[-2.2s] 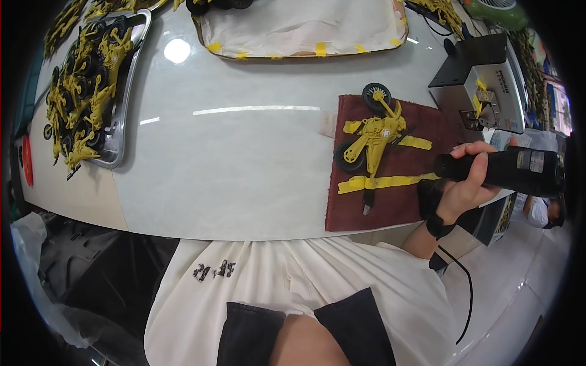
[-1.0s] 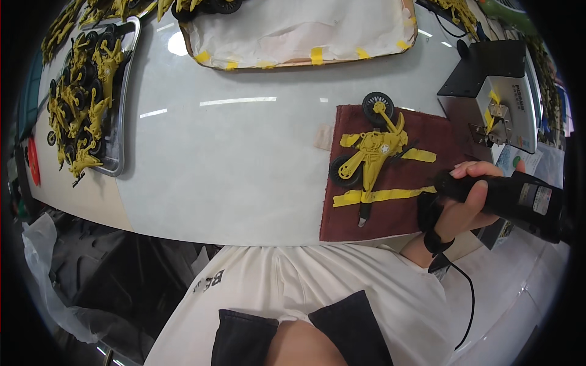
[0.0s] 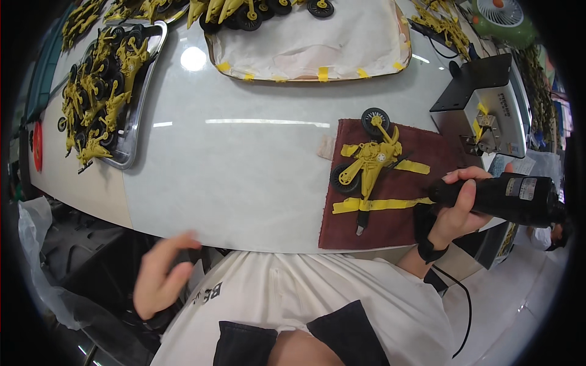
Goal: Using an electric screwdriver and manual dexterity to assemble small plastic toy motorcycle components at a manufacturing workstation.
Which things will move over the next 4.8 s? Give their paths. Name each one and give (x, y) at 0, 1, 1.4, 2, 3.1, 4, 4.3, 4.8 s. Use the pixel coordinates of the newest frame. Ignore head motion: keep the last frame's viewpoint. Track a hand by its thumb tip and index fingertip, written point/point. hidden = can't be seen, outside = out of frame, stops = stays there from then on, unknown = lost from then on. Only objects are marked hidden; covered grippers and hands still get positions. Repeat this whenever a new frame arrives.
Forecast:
black electric screwdriver: (496, 197) (511, 214) (550, 205) (551, 159) (552, 205) (553, 173) (527, 216) (519, 193)
yellow toy motorcycle: (374, 157) (382, 183) (387, 185) (378, 171) (383, 177) (392, 175) stops
left hand: (190, 265)/(189, 240) (370, 227)/(425, 156) (376, 227)/(406, 121) (359, 206)/(385, 149) (362, 182)/(393, 140) (375, 216)/(396, 146) stops
right hand: (470, 179)/(508, 162) (503, 193)/(529, 186) unknown

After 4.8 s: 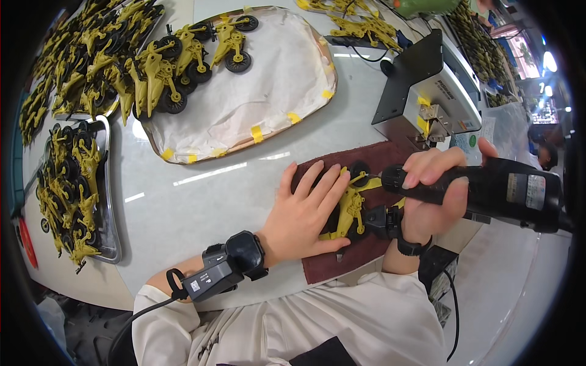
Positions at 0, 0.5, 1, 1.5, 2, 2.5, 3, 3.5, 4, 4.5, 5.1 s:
black electric screwdriver: (478, 189) (464, 165) (514, 129) (477, 216) (456, 204) (499, 200) (486, 211) (457, 206) (471, 226) (456, 212) (457, 214)
left hand: (346, 240)/(347, 174) (349, 240)/(355, 181) (345, 240)/(353, 182) (346, 240)/(347, 168) (341, 240)/(345, 169) (344, 238)/(356, 181) stops
right hand: (463, 187)/(481, 131) (418, 164)/(446, 123) (514, 114)/(519, 102) (466, 229)/(486, 145) (437, 216)/(456, 144) (511, 191)/(523, 151) (490, 214)/(510, 151) (432, 204)/(457, 158) (475, 236)/(491, 166) (450, 225)/(462, 145) (466, 249)/(465, 150)

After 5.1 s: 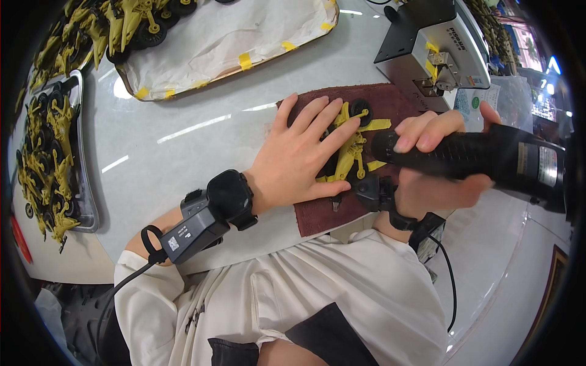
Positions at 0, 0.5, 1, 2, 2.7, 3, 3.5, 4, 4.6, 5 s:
black electric screwdriver: (478, 159) (466, 155) (464, 160) (477, 168) (490, 150) (485, 164) (481, 139) (477, 145) (475, 139) (481, 148)
yellow toy motorcycle: (351, 145) (349, 144) hidden hidden (353, 137) (355, 134) (358, 130) (361, 126) stops
right hand: (492, 199)/(483, 94) (527, 214)/(508, 106) (523, 228)/(501, 120) (528, 232)/(514, 131) (536, 205)/(501, 104) (514, 193)/(493, 114) (510, 171)/(465, 78) (510, 179)/(477, 94) (528, 156)/(497, 109) (526, 167)/(504, 126)

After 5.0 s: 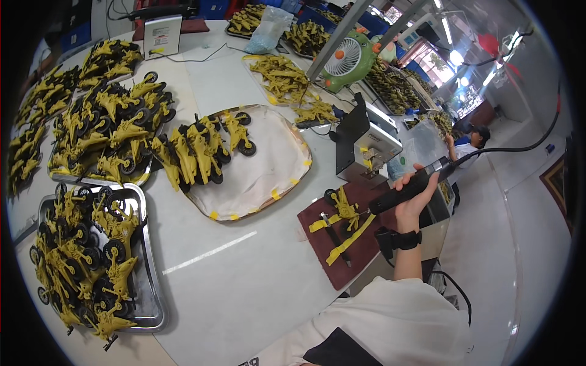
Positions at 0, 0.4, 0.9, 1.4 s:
black electric screwdriver: (410, 187) (420, 194) (414, 174) (397, 163)
left hand: (213, 299)/(196, 292) (215, 304)/(195, 296) (249, 327)/(220, 332) outside
right hand: (438, 174)/(417, 166) (443, 185)/(423, 174) (441, 163)/(419, 151) (407, 150)/(395, 149)

